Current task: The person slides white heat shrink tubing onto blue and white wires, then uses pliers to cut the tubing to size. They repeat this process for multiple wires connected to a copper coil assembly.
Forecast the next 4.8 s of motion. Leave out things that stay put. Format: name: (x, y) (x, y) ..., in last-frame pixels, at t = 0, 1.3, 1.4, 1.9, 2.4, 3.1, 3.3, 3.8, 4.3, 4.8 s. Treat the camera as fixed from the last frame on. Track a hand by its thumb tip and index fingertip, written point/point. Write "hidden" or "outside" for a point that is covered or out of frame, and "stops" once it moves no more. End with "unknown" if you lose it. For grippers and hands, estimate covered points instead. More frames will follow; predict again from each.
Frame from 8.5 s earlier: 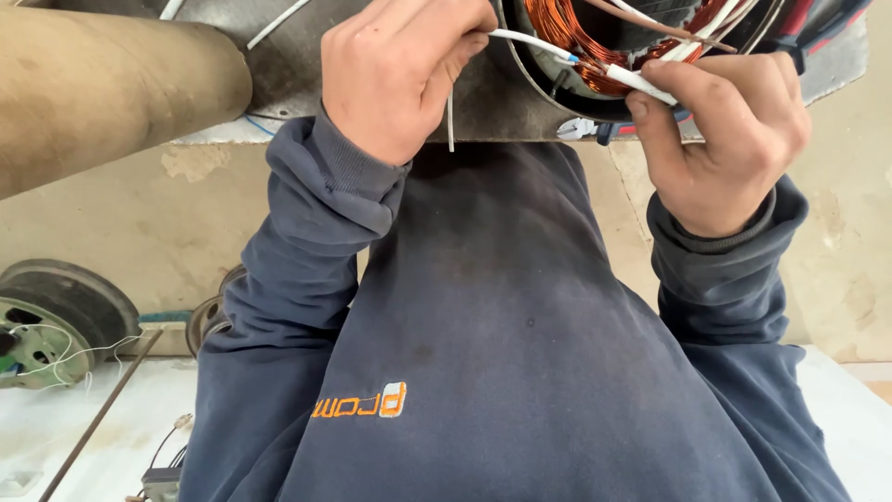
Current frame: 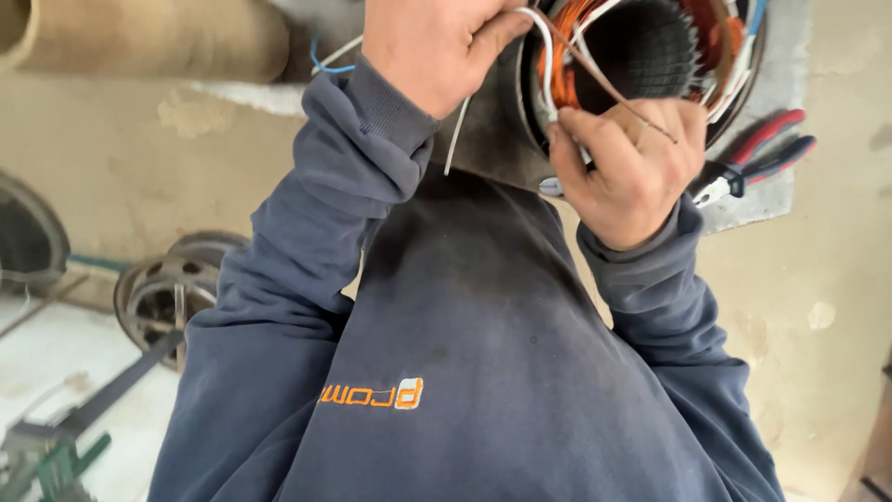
blue lead wire: (329, 68) outside outside outside outside outside outside outside outside outside
short white heat shrink tube: (546, 49) (546, 35) (545, 35) (546, 30) (542, 24) (545, 32) stops
left hand: (525, 15)/(514, 0) outside outside outside outside outside outside outside outside outside
right hand: (566, 125)/(570, 121) (567, 115)/(578, 88) (568, 118)/(577, 87) (572, 106)/(575, 74) (558, 115)/(574, 77) (548, 121)/(562, 80) (564, 163)/(590, 119) (557, 135)/(565, 106) (548, 135)/(563, 110) (557, 123)/(568, 100)

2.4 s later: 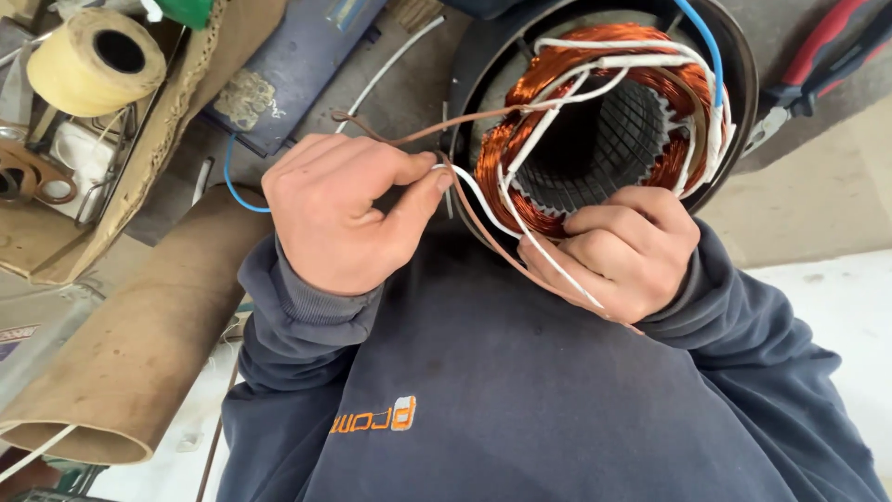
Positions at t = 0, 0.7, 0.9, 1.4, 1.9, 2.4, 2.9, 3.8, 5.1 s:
blue lead wire: (245, 204) (266, 217) (268, 223) (267, 222) (271, 213) (276, 204) (287, 223) (281, 220) (294, 198)
left hand: (445, 170)/(422, 173) (449, 161)/(411, 184) (446, 166)/(412, 186) (438, 172)/(409, 189) (433, 190)/(412, 186) (414, 176)/(420, 163) (419, 170)/(408, 150) (417, 177)/(401, 172) (454, 166)/(413, 139)
right hand: (534, 242)/(531, 231) (528, 248)/(522, 233) (559, 276)/(567, 247) (542, 250)/(537, 240) (534, 249)/(537, 237) (539, 238)/(537, 239) (546, 242)/(556, 254) (550, 241)/(564, 243) (545, 243)/(552, 236)

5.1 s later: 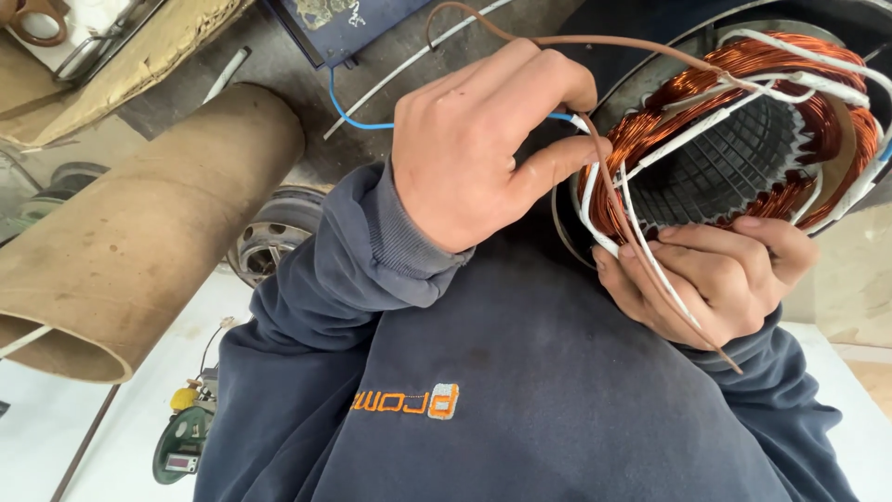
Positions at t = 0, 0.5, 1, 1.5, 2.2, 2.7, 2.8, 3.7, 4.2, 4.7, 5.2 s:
blue lead wire: (376, 125) (377, 121) (374, 120) (378, 124) (347, 147) (332, 178) (330, 182) (306, 219) (296, 233) (426, 241) (312, 223)
short white heat shrink tube: (591, 179) (596, 178) (595, 175) (596, 184) (552, 230) (538, 241) (539, 243) (548, 230) (528, 240) (538, 239) (557, 223)
left hand: (606, 144)/(581, 99) (610, 147)/(575, 92) (606, 155)/(563, 110) (610, 151)/(564, 109) (523, 245)/(507, 220) (495, 251)/(483, 237) (491, 250)/(481, 241) (495, 251)/(511, 242) (459, 271)/(451, 258) (382, 274)/(386, 255) (513, 258)/(500, 241)

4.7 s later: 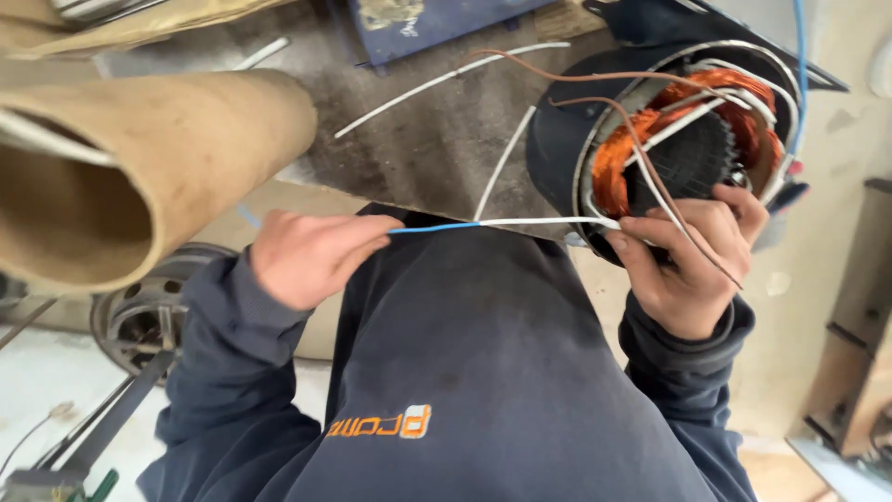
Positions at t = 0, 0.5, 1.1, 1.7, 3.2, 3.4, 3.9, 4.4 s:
blue lead wire: (425, 229) (317, 191) (309, 171) (431, 162) (390, 236) stops
short white heat shrink tube: (541, 220) (559, 204) (542, 203) (495, 175) (325, 254) (334, 247) (361, 225) (359, 248)
medium white heat shrink tube: (503, 162) (503, 162) (503, 162) (503, 162) (475, 202) (480, 194) (385, 246) (411, 272)
left hand: (385, 250)/(391, 231) (537, 215)/(530, 193) (531, 211)/(507, 197) (460, 179)/(449, 179) (314, 299)/(317, 294) (313, 293)/(321, 289) (348, 267)/(359, 264) (345, 289)/(358, 280)
right hand: (615, 228)/(632, 225) (607, 223)/(626, 220) (616, 219)/(636, 219) (619, 217)/(637, 222) (449, 231)/(462, 218) (468, 231)/(466, 219) (378, 294)/(376, 270) (377, 307)/(376, 298)

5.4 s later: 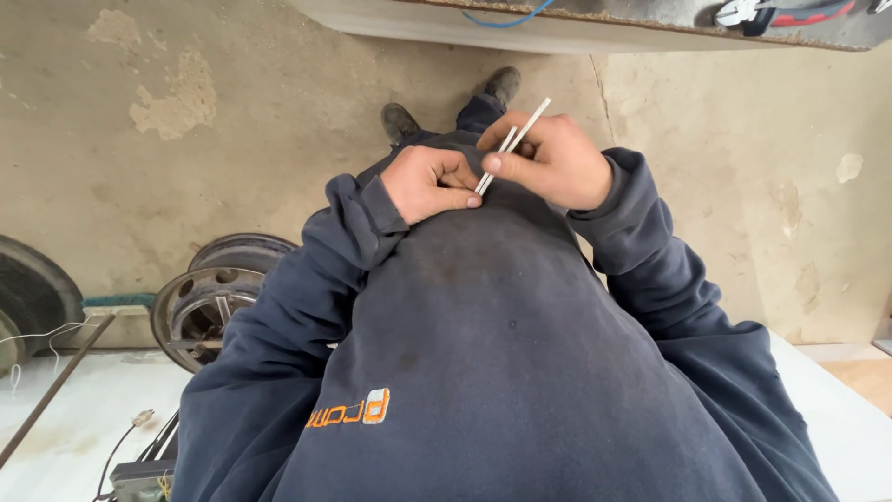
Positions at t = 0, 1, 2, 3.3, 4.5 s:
short white heat shrink tube: (496, 158) (553, 23) (712, 61) (454, 142) (447, 121)
medium white heat shrink tube: (516, 144) (654, 56) (820, 28) outside outside
long white heat shrink tube: outside outside outside outside (420, 28)
left hand: (477, 202)/(472, 195) (533, 65)/(541, 55) (685, 59)/(693, 38) (461, 165)/(462, 150) (460, 151)/(472, 155)
right hand: (484, 170)/(486, 155) (608, 64)/(587, 62) (719, 56)/(743, 38) (541, 8)/outside (480, 125)/(456, 109)

